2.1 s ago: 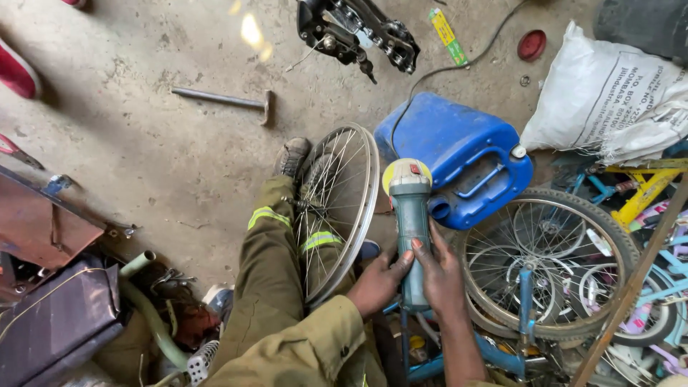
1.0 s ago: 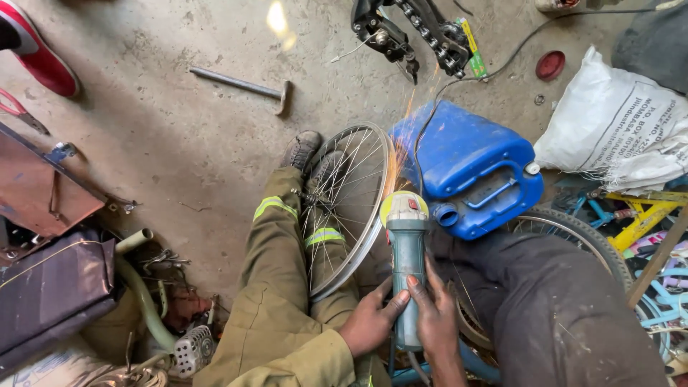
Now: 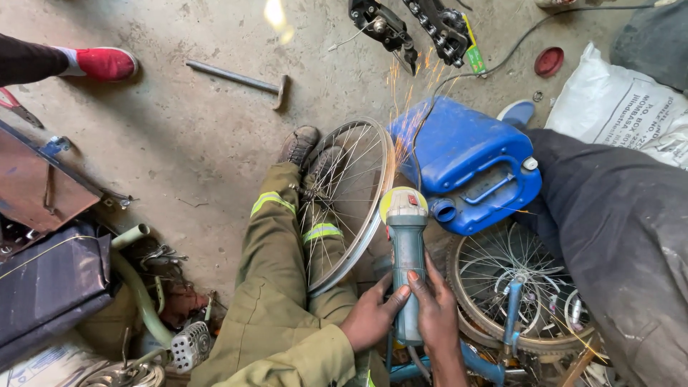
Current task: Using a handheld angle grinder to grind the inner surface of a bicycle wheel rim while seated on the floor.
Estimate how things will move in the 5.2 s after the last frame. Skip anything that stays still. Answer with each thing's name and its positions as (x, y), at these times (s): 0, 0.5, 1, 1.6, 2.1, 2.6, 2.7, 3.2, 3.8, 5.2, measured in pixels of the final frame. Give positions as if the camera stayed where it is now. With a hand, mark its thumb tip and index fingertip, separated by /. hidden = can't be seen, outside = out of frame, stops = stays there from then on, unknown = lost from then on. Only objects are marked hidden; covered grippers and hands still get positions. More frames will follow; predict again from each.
left hand: (406, 293)/(401, 273) (406, 294)/(399, 275) (406, 293)/(401, 274) (406, 293)/(402, 274) (405, 295)/(404, 277) (405, 294)/(402, 275) (405, 294)/(402, 274) (405, 293)/(405, 278) (406, 295)/(403, 277) (409, 284)/(417, 288)

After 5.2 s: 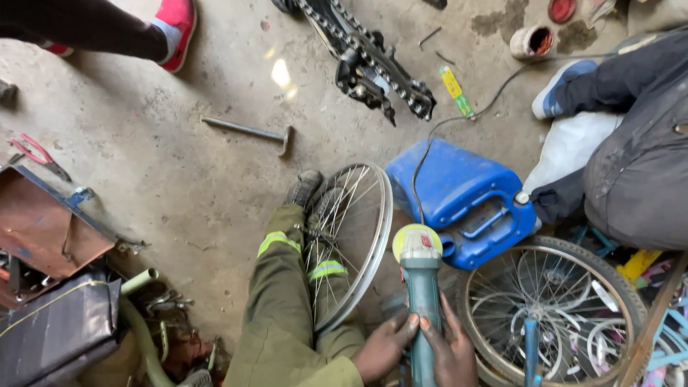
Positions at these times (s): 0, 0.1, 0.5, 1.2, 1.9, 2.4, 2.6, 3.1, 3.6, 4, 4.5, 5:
teal angle grinder with yellow disc: (423, 301) (423, 295) (418, 296) (413, 288) stops
left hand: (414, 319)/(423, 323) (413, 316)/(420, 312) (413, 319)/(416, 311) (406, 308)/(409, 303) stops
right hand: (422, 327)/(436, 294) (424, 318)/(439, 291) (424, 316)/(433, 290) (421, 305)/(427, 280) stops

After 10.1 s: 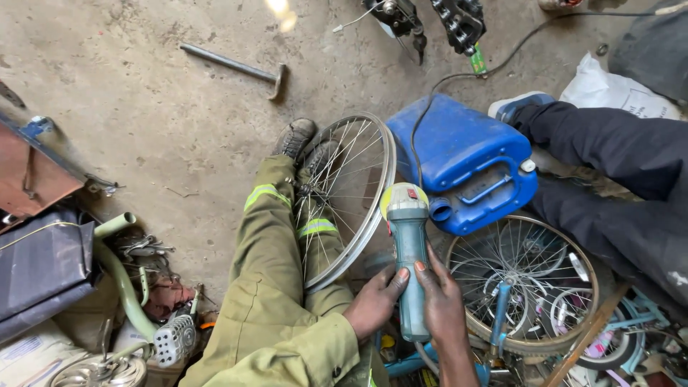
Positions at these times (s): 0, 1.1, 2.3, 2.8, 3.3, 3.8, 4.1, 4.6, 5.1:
teal angle grinder with yellow disc: (411, 253) (412, 254) (414, 254) (410, 252) (402, 243) (414, 288) (423, 289) (450, 280) (463, 285)
left hand: (404, 272)/(403, 266) (404, 272)/(406, 267) (407, 275)/(410, 266) (404, 272)/(407, 265) (404, 274)/(410, 270) (414, 305)/(414, 303) (432, 331)/(423, 304) (447, 318)/(431, 287) (439, 319)/(421, 271)
right hand: (419, 269)/(426, 247) (419, 271)/(428, 246) (422, 272)/(431, 248) (418, 267)/(428, 243) (418, 271)/(429, 247) (402, 327)/(437, 288) (406, 352)/(438, 300) (424, 316)/(430, 297) (450, 311)/(442, 280)

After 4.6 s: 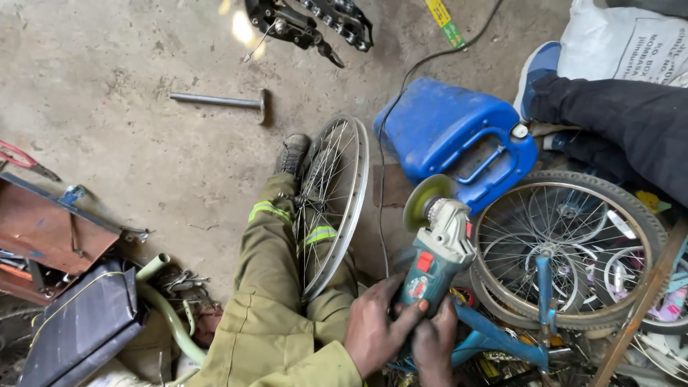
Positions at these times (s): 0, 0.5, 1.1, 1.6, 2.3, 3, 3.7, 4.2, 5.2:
teal angle grinder with yellow disc: (429, 269) (438, 272) (435, 251) (444, 218) (419, 215) (406, 261) (395, 258) stops
left hand: (418, 308)/(403, 280) (414, 310)/(395, 265) (415, 304)/(398, 255) (340, 265)/(331, 255) (336, 288)/(324, 286) (409, 291)/(414, 282) (398, 283)/(409, 278) (393, 279)/(407, 273) (389, 277)/(407, 276)
right hand: (416, 309)/(421, 289) (429, 300)/(421, 271) (430, 265)/(421, 247) (420, 226)/(442, 217) (407, 236)/(434, 218) (398, 268)/(418, 239) (391, 272)/(405, 234) (387, 264)/(402, 229) (384, 264)/(398, 229)

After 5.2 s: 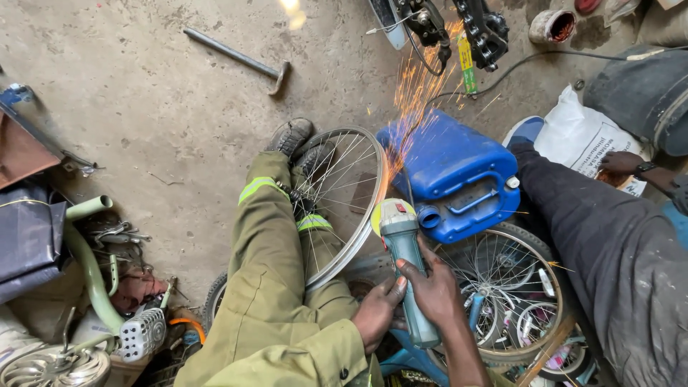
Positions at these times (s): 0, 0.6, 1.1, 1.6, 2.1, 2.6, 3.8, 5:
teal angle grinder with yellow disc: (406, 261) (408, 263) (410, 261) (411, 265) (432, 278) (421, 270) (408, 261) (408, 260)
left hand: (402, 281)/(413, 283) (403, 281)/(414, 285) (405, 279)/(414, 280) (407, 284)/(416, 284) (422, 309)/(422, 297) (415, 299)/(407, 283) (402, 281)/(406, 277) (402, 277)/(405, 272)
right hand: (403, 268)/(418, 238) (405, 267)/(421, 239) (407, 265)/(423, 237) (408, 269)/(424, 239) (421, 290)/(445, 262) (413, 281)/(434, 255) (403, 269)/(421, 241) (403, 266)/(419, 236)

